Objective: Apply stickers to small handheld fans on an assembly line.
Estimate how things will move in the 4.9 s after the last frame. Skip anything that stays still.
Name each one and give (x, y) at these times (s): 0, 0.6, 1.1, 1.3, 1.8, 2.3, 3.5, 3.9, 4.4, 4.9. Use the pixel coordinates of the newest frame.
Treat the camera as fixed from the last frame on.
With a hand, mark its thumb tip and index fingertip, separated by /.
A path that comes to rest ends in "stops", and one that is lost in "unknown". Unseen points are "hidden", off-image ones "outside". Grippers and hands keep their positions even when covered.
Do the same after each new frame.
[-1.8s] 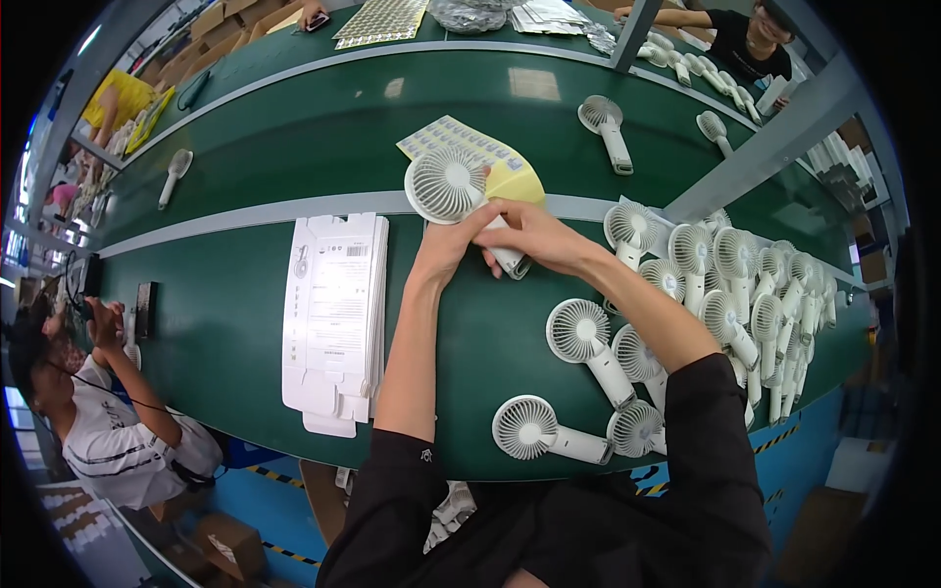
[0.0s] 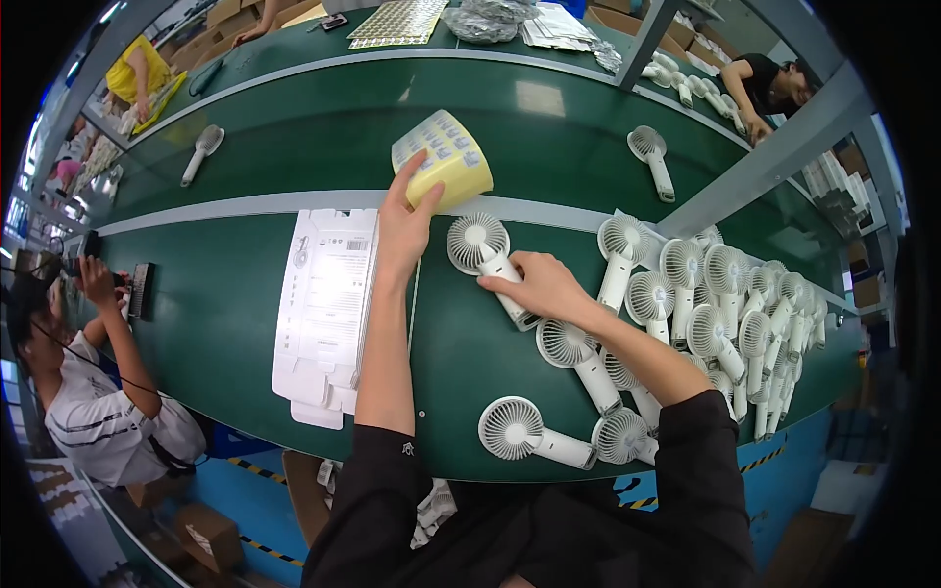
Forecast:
yellow sticker sheet: (444, 159) (450, 186) (440, 173) (432, 173) (440, 175) (441, 173) (414, 178) (415, 172) (424, 183) (427, 186)
white handheld fan: (490, 265) (489, 269) (489, 269) (489, 269) (489, 269) (489, 269) (528, 195) (570, 117) stops
white handheld fan: (532, 435) (532, 435) (532, 435) (532, 435) (532, 435) (532, 435) (532, 435) (532, 435) (508, 424) (532, 384)
left hand: (436, 182)/(422, 153) (453, 196)/(455, 180) (449, 186)/(441, 170) (473, 205)/(448, 168) (481, 216)/(459, 178) (480, 214)/(459, 178) (467, 206)/(440, 174) (442, 193)/(437, 170) (447, 199)/(440, 176) (446, 211)/(439, 188)
right hand: (490, 273)/(516, 271) (486, 186)/(483, 165) (485, 182)/(482, 169) (488, 219)/(492, 213) (487, 236)/(495, 235) (485, 238)/(491, 234) (519, 213)/(543, 200) (565, 319)/(576, 302) (523, 454)/(533, 425) (524, 420)/(529, 400)

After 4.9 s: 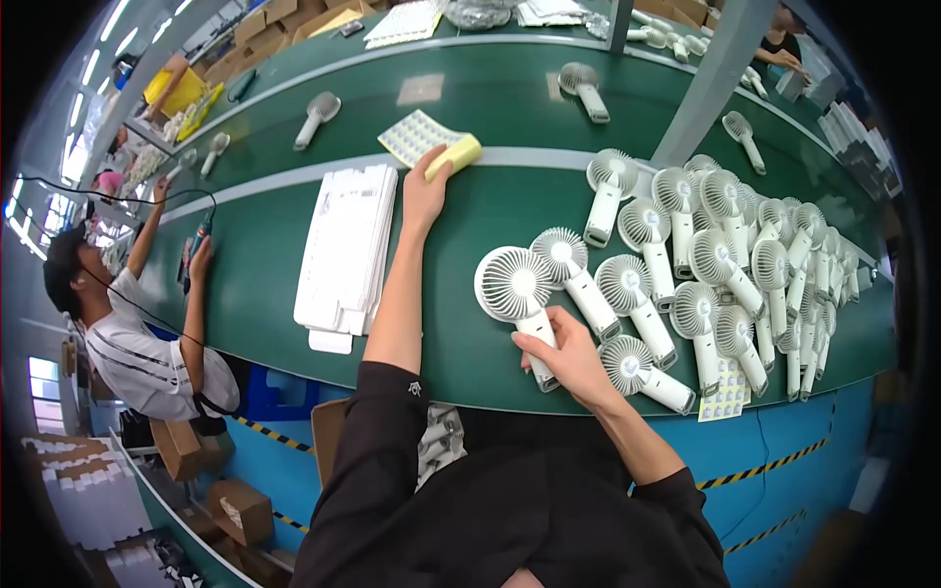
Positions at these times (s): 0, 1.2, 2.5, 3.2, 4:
yellow sticker sheet: (429, 144) (464, 128) (499, 122) (420, 124) (434, 125)
white handheld fan: (526, 306) (515, 123) (469, 142) (477, 145) (482, 198)
left hand: (447, 163)/(442, 146) (477, 142)/(487, 132) (487, 149)/(495, 139) (405, 124)/(409, 116) (431, 143)/(426, 126)
right hand: (515, 337)/(524, 323) (508, 147)/(505, 151) (472, 172)/(474, 162) (472, 172)/(489, 169) (489, 185)/(512, 183)

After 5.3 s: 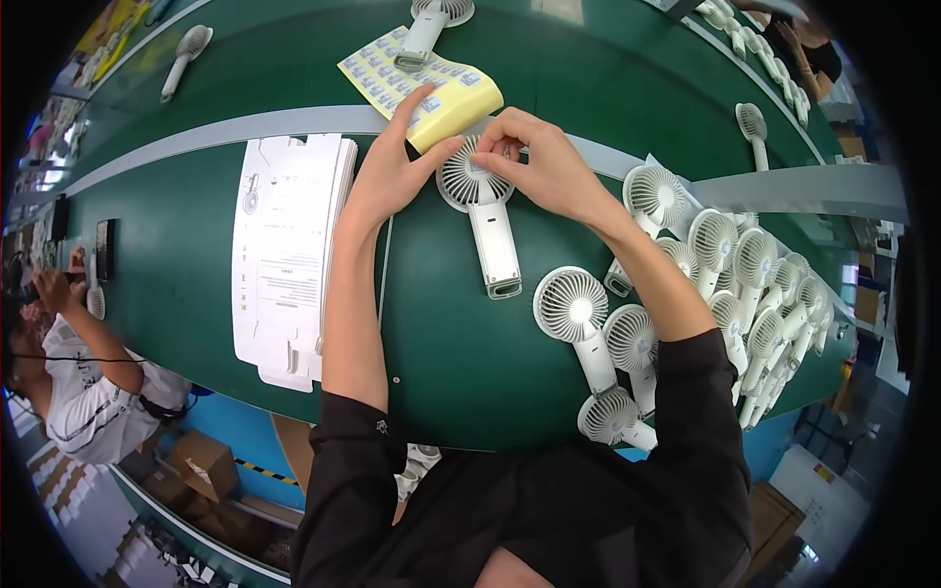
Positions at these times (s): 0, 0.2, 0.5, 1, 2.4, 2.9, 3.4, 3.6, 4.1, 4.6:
yellow sticker sheet: (426, 85) (425, 86) (428, 87) (428, 87) (394, 78) (401, 77) (525, 96) (535, 100) (411, 72) (387, 76)
white handheld fan: (431, 25) (431, 25) (431, 25) (431, 25) (492, 27) (524, 60) (474, 121) (486, 126) (490, 125) (497, 140)
left hand: (460, 142)/(432, 87) (460, 142)/(436, 89) (462, 143)/(437, 92) (460, 142)/(437, 94) (396, 96)/(399, 72) (405, 99)/(413, 73) (510, 136)/(506, 99) (514, 145)/(512, 98) (409, 91)/(432, 75) (382, 86)/(378, 59)
right hand: (477, 158)/(485, 155) (478, 160)/(487, 158) (479, 161)/(488, 158) (474, 165)/(484, 155) (477, 42)/(503, 38) (512, 81)/(506, 83) (492, 161)/(466, 144) (500, 169)/(469, 143) (486, 171)/(489, 152) (495, 186)/(508, 162)

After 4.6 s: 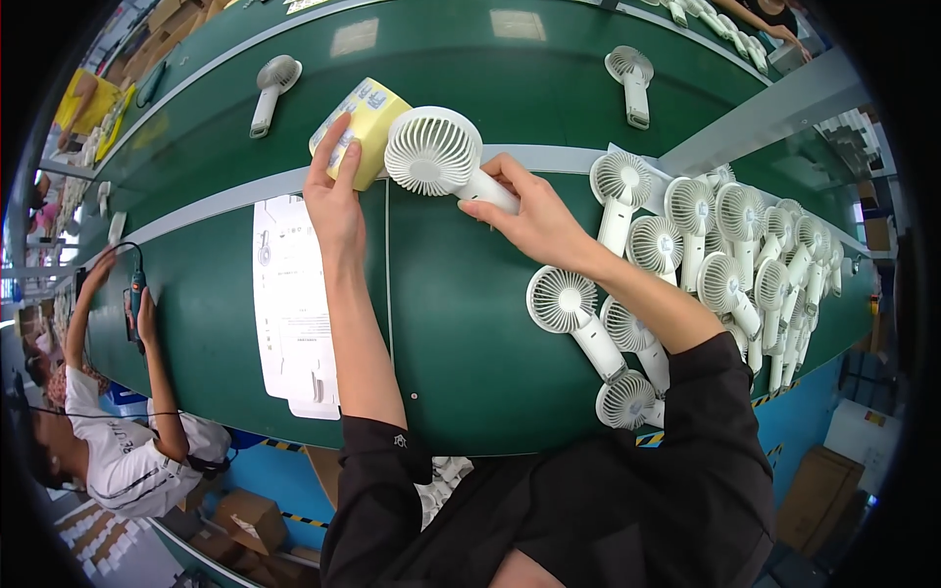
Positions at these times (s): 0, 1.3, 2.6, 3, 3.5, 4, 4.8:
yellow sticker sheet: (357, 131) (411, 132) (412, 131) (412, 132) (316, 129) (317, 138) (357, 126)
white handheld fan: (453, 165) (447, 258) (447, 258) (442, 256) (478, 49) (579, 72) (579, 72)
white handheld fan: (273, 91) (273, 91) (273, 91) (273, 91) (273, 91) (376, 42) (437, 108)
left hand: (354, 140)/(347, 118) (434, 168)/(420, 137) (430, 164)/(423, 141) (422, 155)/(409, 132) (290, 143)/(280, 122) (289, 156)/(282, 134) (385, 145)/(376, 119)
right hand: (465, 206)/(475, 183) (432, 218)/(433, 211) (433, 214)/(450, 202) (445, 293)/(467, 242) (458, 56)/(482, 58) (388, 71)/(417, 54) (457, 161)/(469, 130)

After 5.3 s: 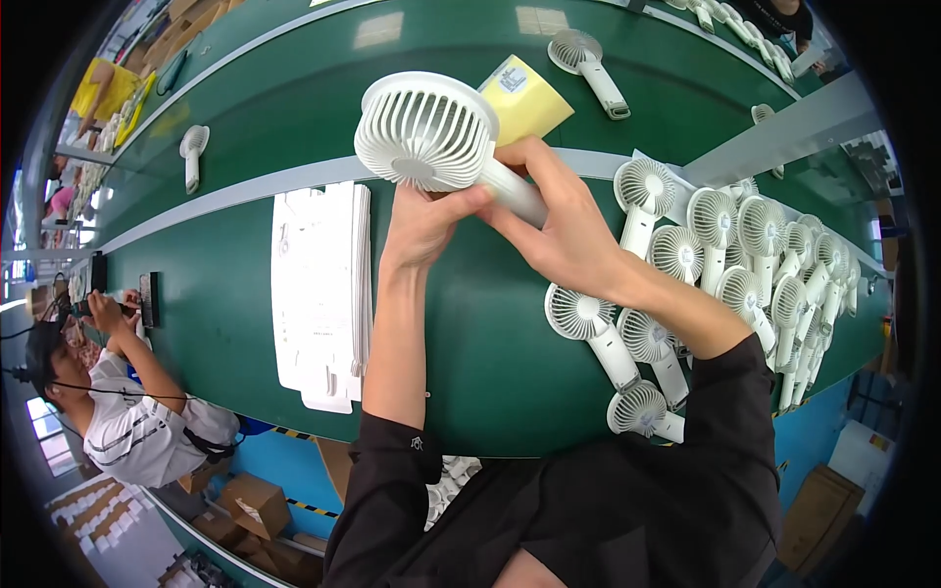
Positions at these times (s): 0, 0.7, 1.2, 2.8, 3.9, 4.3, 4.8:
yellow sticker sheet: (522, 101) (319, 124) (251, 508) (443, 165) (559, 144) (598, 122) (609, 142)
white handheld fan: (448, 150) (449, 265) (433, 482) hidden hidden hidden hidden
white handheld fan: (594, 328) (594, 328) (594, 328) (568, 218) (519, 193) (525, 173) (512, 180)
left hand: (482, 190)/(469, 141) (271, 243)/(292, 163) (247, 548)/(219, 526) (390, 140)/(391, 112) (554, 206)/(553, 189) (558, 202)/(551, 170) (555, 221)/(541, 174)
right hand: (481, 209)/(487, 160) (495, 297)/(489, 222) (459, 478)/(443, 458) (563, 253)/(568, 237) (530, 242)/(514, 211) (527, 237)/(547, 194) (522, 253)/(542, 204)

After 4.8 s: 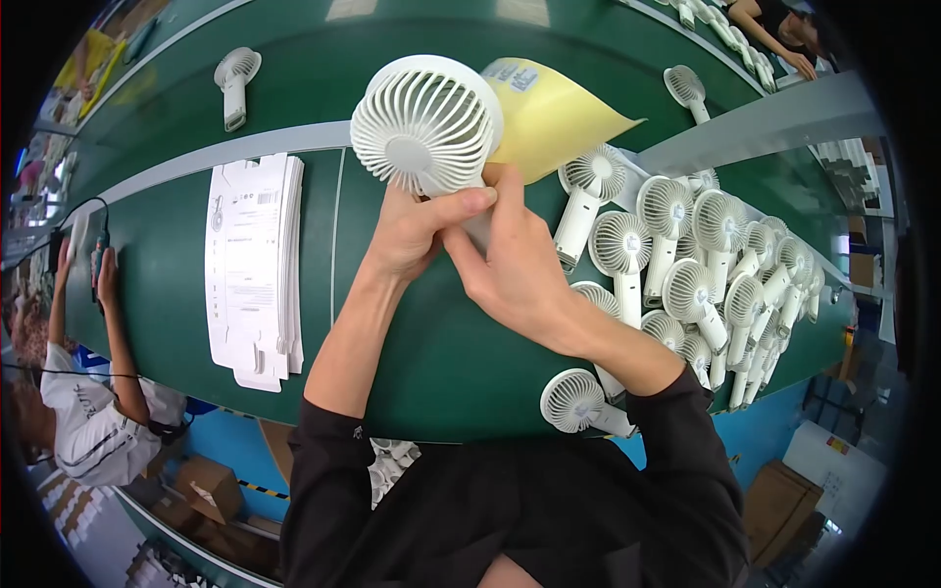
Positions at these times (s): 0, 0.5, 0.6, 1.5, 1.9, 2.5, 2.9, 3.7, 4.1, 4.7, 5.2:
yellow sticker sheet: (551, 118) (407, 48) (360, 74) (400, 121) (388, 109) (390, 121) (395, 124) (339, 91) (207, 102) (227, 113) (318, 124)
white handheld fan: (441, 153) (446, 160) (446, 163) (427, 239) (427, 239) (427, 239) (427, 239) (431, 200) (474, 33) stops
white handheld fan: (235, 84) (235, 84) (235, 84) (235, 84) (235, 84) (235, 84) (235, 84) (235, 84) (235, 84) (341, 59) (248, 183)
left hand: (482, 197)/(476, 148) (340, 102)/(360, 79) (296, 96)/(319, 71) (395, 150)/(404, 105) (404, 158)/(388, 100) (418, 171)/(396, 114) (417, 171)/(395, 118) (282, 98)/(281, 66) (193, 140)/(176, 104) (191, 140)/(203, 102) (327, 123)/(336, 104)
right hand: (447, 230)/(473, 179) (438, 224)/(466, 188) (439, 228)/(465, 196) (420, 151)/(402, 127) (417, 165)/(413, 148) (430, 200)/(435, 193) (428, 201)/(431, 194) (426, 200)/(435, 124) (386, 56)/(418, 59) (378, 79)/(400, 65) (443, 134)/(431, 130)

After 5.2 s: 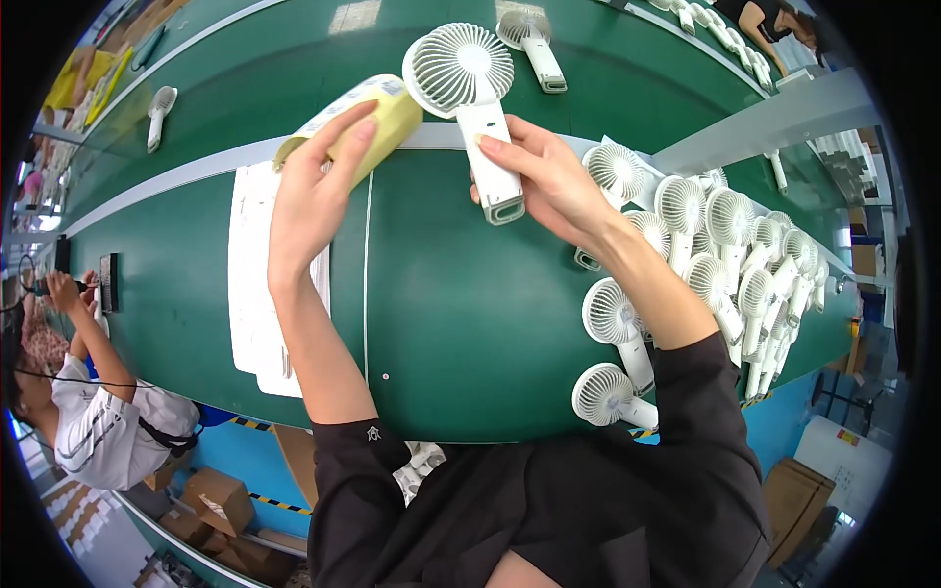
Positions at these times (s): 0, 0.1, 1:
yellow sticker sheet: (356, 123) (369, 119) (560, 135)
white handheld fan: (472, 106) (481, 116) (482, 165)
left hand: (369, 121)/(372, 106) (407, 131)/(405, 108) (497, 222)/(485, 103)
right hand: (483, 136)/(466, 133) (487, 153)/(464, 145) (472, 251)/(457, 205)

